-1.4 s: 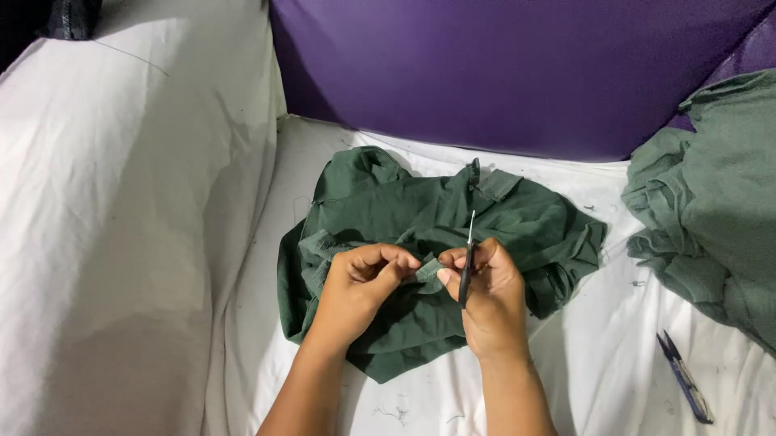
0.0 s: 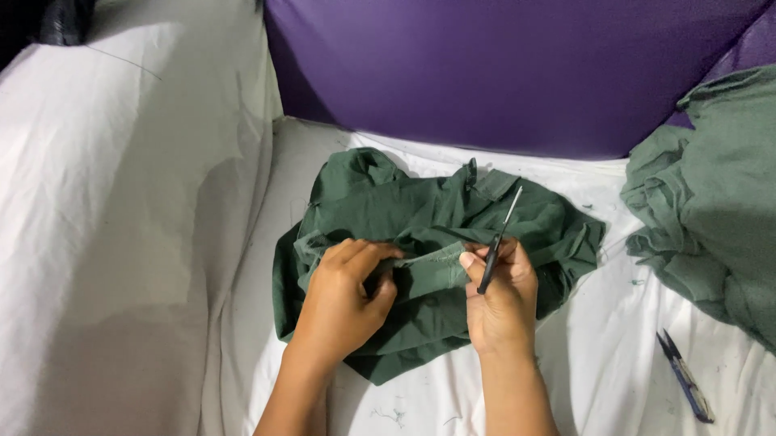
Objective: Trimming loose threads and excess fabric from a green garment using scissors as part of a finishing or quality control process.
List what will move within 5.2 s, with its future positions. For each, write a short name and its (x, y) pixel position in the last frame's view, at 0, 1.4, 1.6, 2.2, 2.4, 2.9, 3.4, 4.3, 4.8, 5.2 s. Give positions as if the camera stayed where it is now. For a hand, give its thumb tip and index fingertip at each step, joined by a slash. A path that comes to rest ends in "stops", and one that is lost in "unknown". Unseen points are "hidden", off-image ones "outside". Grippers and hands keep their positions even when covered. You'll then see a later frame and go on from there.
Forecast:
black-handled scissors: (497, 245) (482, 260) (517, 256) (490, 266) (448, 277) (455, 278) (459, 267) (444, 267) (447, 264) (462, 260)
left hand: (385, 277)/(401, 258) (417, 263)/(424, 270) (410, 258)/(422, 266) (412, 258)/(416, 281) (420, 263)/(429, 274) (419, 267)/(428, 274) (404, 258)/(409, 261) (395, 249)/(403, 255) stops
right hand: (465, 258)/(485, 257) (458, 262)/(477, 267) (475, 258)/(493, 260) (462, 263)/(485, 272) (434, 268)/(456, 276) (434, 271)/(462, 280) (442, 275)/(473, 276) (465, 284)/(482, 273) (470, 272)/(485, 270) (473, 273)/(494, 269)

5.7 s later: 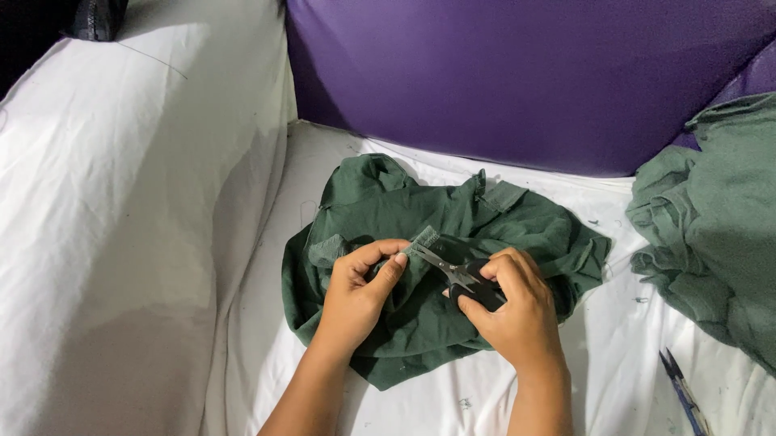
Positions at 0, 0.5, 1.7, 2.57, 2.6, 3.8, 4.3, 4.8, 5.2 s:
black-handled scissors: (456, 274) (505, 268) (522, 269) (510, 270) (508, 268) (441, 275) (441, 274) (449, 276) (443, 277)
left hand: (402, 254)/(416, 252) (417, 269)/(427, 269) (404, 263)/(418, 264) (425, 298)/(428, 274) (425, 297)/(427, 274) (403, 263)/(399, 240) stops
right hand: (459, 292)/(489, 281) (481, 279)/(518, 271) (488, 276)/(521, 272) (480, 276)/(507, 273) (479, 276)/(504, 272) (450, 293)/(479, 286) stops

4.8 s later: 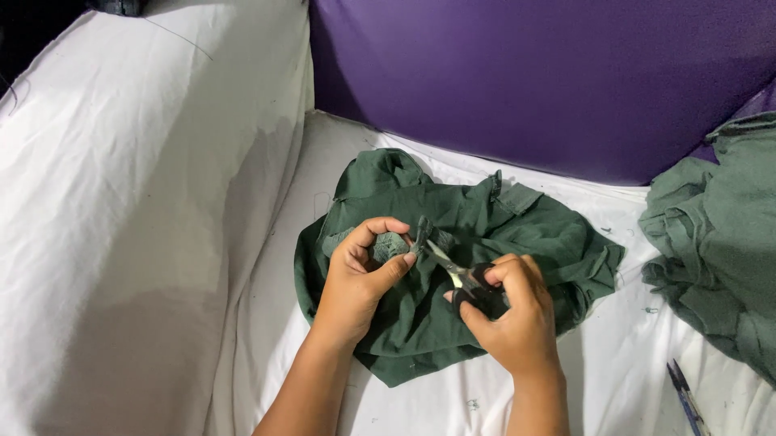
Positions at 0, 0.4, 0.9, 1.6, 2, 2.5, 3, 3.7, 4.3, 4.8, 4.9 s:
black-handled scissors: (458, 274) (451, 275) (452, 278) (472, 268) (506, 279) (496, 274) (507, 293) (543, 293) (459, 282) (464, 281) (454, 290)
left hand: (412, 256)/(408, 233) (410, 255)/(406, 232) (410, 255)/(405, 233) (439, 289)/(423, 270) (412, 254)/(415, 254) (397, 251)/(395, 256) (415, 267)/(418, 228) (411, 257)/(410, 219) (419, 270)/(421, 244) (413, 280)/(415, 266) (414, 280)/(410, 260)
right hand: (455, 295)/(492, 286) (460, 294)/(489, 288) (447, 296)/(488, 289) (454, 285)/(483, 288) (477, 286)/(508, 288) (472, 284)/(502, 289) (482, 283)/(516, 296) (497, 298)/(521, 301) (442, 295)/(469, 296) stops

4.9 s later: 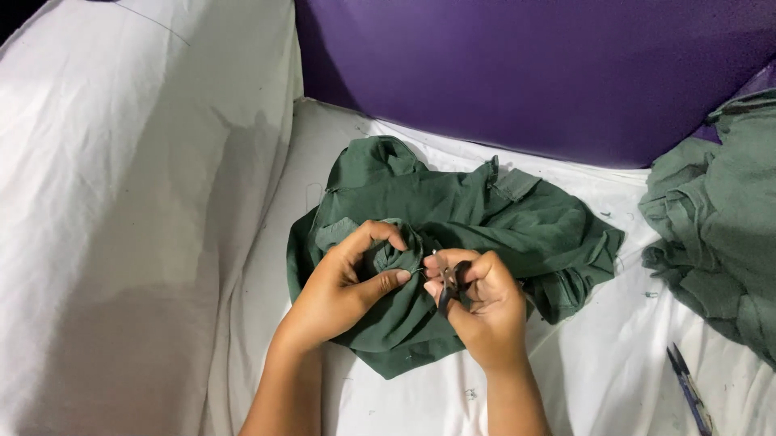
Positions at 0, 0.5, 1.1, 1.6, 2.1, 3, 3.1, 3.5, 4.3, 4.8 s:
black-handled scissors: (447, 281) (461, 273) (460, 280) (448, 265) (420, 298) (413, 285) (414, 284) (413, 280) (461, 261) (467, 256)
left hand: (406, 272)/(401, 252) (411, 268)/(418, 261) (425, 282)/(426, 265) (377, 224)/(376, 238) (377, 226)/(374, 239) (382, 226)/(378, 241) (382, 226)/(380, 238) (382, 226)/(379, 239) (417, 263)/(406, 235) (418, 272)/(423, 253)
right hand: (432, 286)/(462, 289) (445, 284)/(472, 286) (439, 283)/(477, 290) (440, 293)/(465, 283) (420, 321)/(431, 323) (414, 301)/(420, 335) (414, 297)/(420, 333) (414, 297)/(424, 328) (439, 278)/(479, 273) (448, 272)/(482, 278)

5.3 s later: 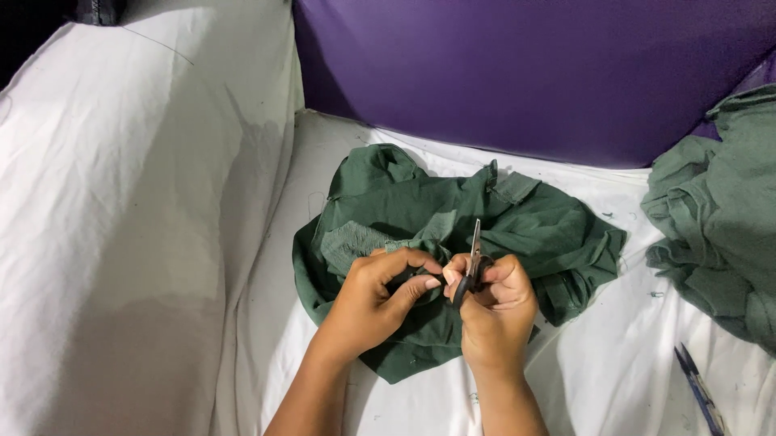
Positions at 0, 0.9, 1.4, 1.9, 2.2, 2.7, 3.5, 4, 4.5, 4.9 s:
black-handled scissors: (472, 265) (410, 291) (414, 284) (414, 280) (459, 259) (492, 254) (502, 256) (493, 282) (497, 274) (497, 276)
left hand: (439, 278)/(439, 276) (374, 228)/(373, 236) (376, 228)/(374, 239) (379, 231)/(378, 243) (381, 242)/(383, 245) (416, 275)/(409, 245) (407, 252)/(399, 235) (420, 262)/(413, 240) (440, 274)/(442, 266) (436, 268)/(437, 270)
right hand: (452, 277)/(487, 288) (414, 305)/(415, 333) (420, 297)/(420, 323) (421, 292)/(424, 320) (448, 285)/(452, 293) (457, 264)/(471, 259) (463, 266)/(474, 251) (452, 279)/(470, 277) (458, 272)/(476, 272) (456, 275)/(468, 263)

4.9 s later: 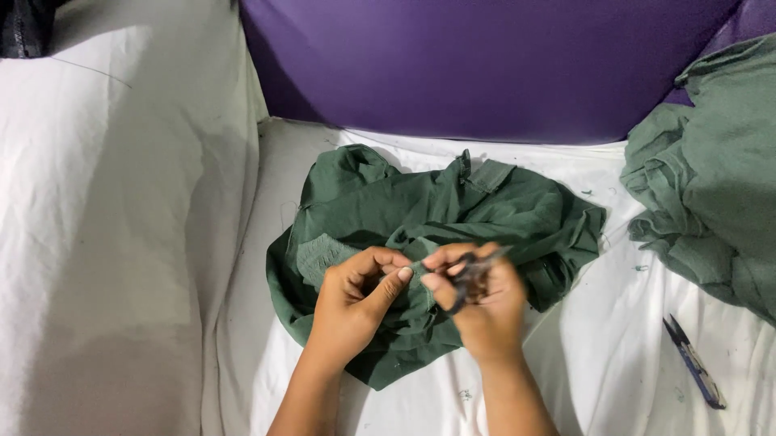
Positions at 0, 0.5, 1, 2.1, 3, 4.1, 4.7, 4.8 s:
black-handled scissors: (469, 274) (468, 261) (465, 262) (478, 271) (438, 289) (415, 269) stops
left hand: (408, 272)/(410, 272) (420, 275)/(413, 282) (403, 270)/(413, 278) (410, 272)/(409, 284) (407, 277)/(405, 288) (372, 250)/(378, 263) stops
right hand: (428, 276)/(440, 263) (428, 273)/(447, 269) (417, 270)/(445, 271) (449, 261)/(456, 260) (431, 282)/(449, 289) (417, 300)/(445, 282) (427, 291)/(450, 272) (428, 291)/(450, 270)

